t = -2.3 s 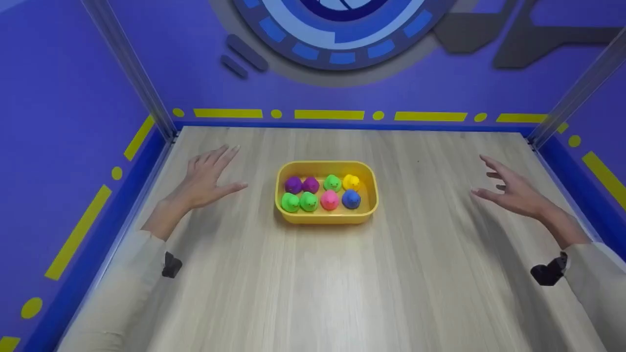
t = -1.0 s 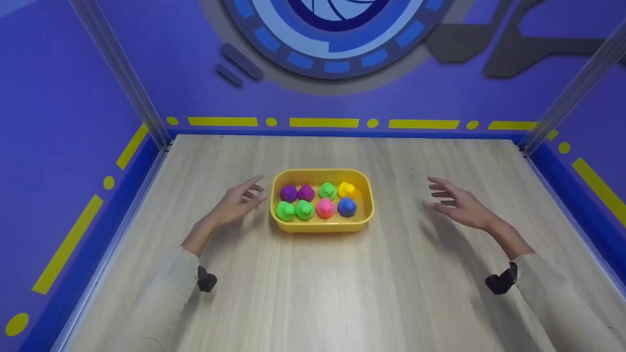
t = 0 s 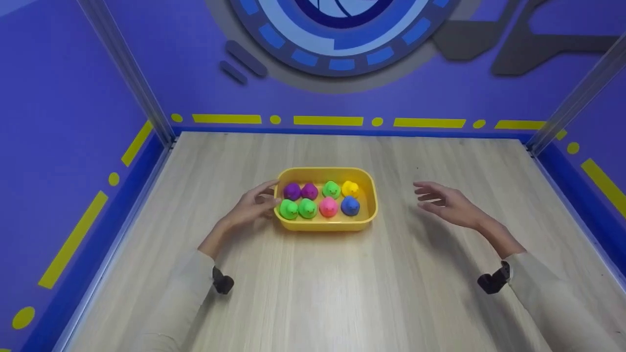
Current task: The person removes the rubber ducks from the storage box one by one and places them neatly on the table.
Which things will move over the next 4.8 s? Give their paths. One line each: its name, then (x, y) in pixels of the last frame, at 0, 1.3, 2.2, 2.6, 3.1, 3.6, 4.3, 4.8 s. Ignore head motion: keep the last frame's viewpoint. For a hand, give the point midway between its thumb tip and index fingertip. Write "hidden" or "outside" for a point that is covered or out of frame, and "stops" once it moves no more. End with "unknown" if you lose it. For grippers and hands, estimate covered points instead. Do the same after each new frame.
blue rubber duck: (350, 206) (350, 206) (350, 206) (349, 206) (349, 208) (344, 209) (349, 194) (363, 181)
right hand: (418, 199) (370, 190) (350, 209) (349, 213) (349, 213) (347, 213) (352, 199) (364, 185)

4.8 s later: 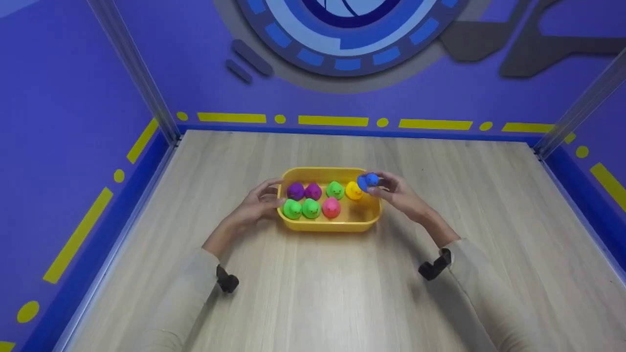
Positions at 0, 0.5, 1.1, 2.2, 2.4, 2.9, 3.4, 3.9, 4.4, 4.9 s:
blue rubber duck: (368, 182) (382, 185) (401, 186) (394, 200) (394, 201) stops
right hand: (368, 186) (384, 189) (403, 190) (399, 203) (397, 204) (397, 204) (398, 207) (407, 206) (415, 193) (394, 181)

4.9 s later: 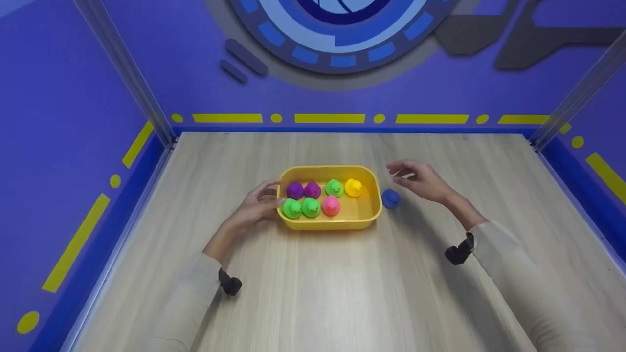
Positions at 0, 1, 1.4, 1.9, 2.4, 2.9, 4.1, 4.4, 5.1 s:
yellow rubber duck: (353, 188) (353, 188) (352, 190) (348, 191) (346, 188) (354, 178) (393, 171) (404, 173) (413, 186)
right hand: (393, 177) (353, 190) (357, 195) (351, 197) (346, 195) (355, 186) (394, 177) (403, 179) (416, 192)

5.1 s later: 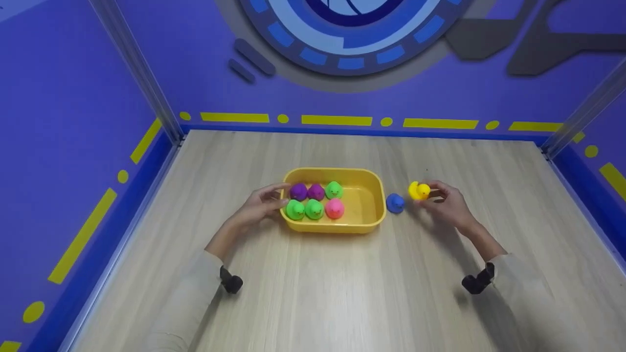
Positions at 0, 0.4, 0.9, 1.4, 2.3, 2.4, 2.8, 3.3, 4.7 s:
yellow rubber duck: (419, 191) (418, 200) (416, 203) stops
right hand: (421, 197) (421, 206) (418, 209) (417, 209) (419, 189) (416, 187) (398, 179) (368, 186) (336, 215)

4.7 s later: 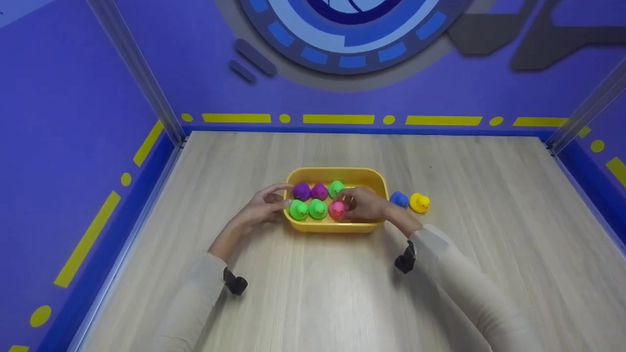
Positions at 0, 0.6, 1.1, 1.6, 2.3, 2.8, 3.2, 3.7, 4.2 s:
pink rubber duck: (337, 209) (341, 210) (343, 196) (349, 192) (366, 189) (397, 180) (421, 178) (448, 180) (453, 187)
right hand: (340, 214) (344, 212) (345, 201) (352, 198) (369, 196) (399, 187) (421, 185) (451, 187) (455, 193)

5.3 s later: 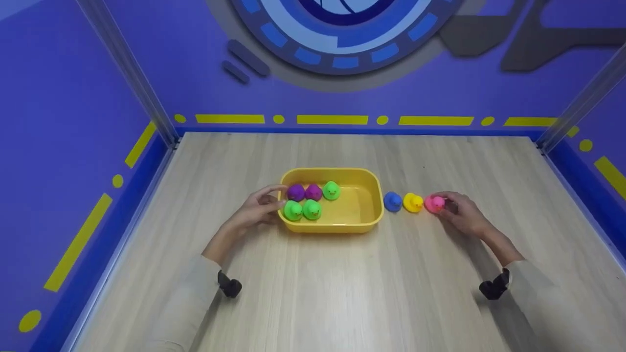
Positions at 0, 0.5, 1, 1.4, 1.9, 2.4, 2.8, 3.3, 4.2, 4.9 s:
right hand: (438, 208) (433, 205) (434, 209) (439, 209) (451, 206) (451, 200) (445, 195) (431, 192) (400, 184) (365, 177)

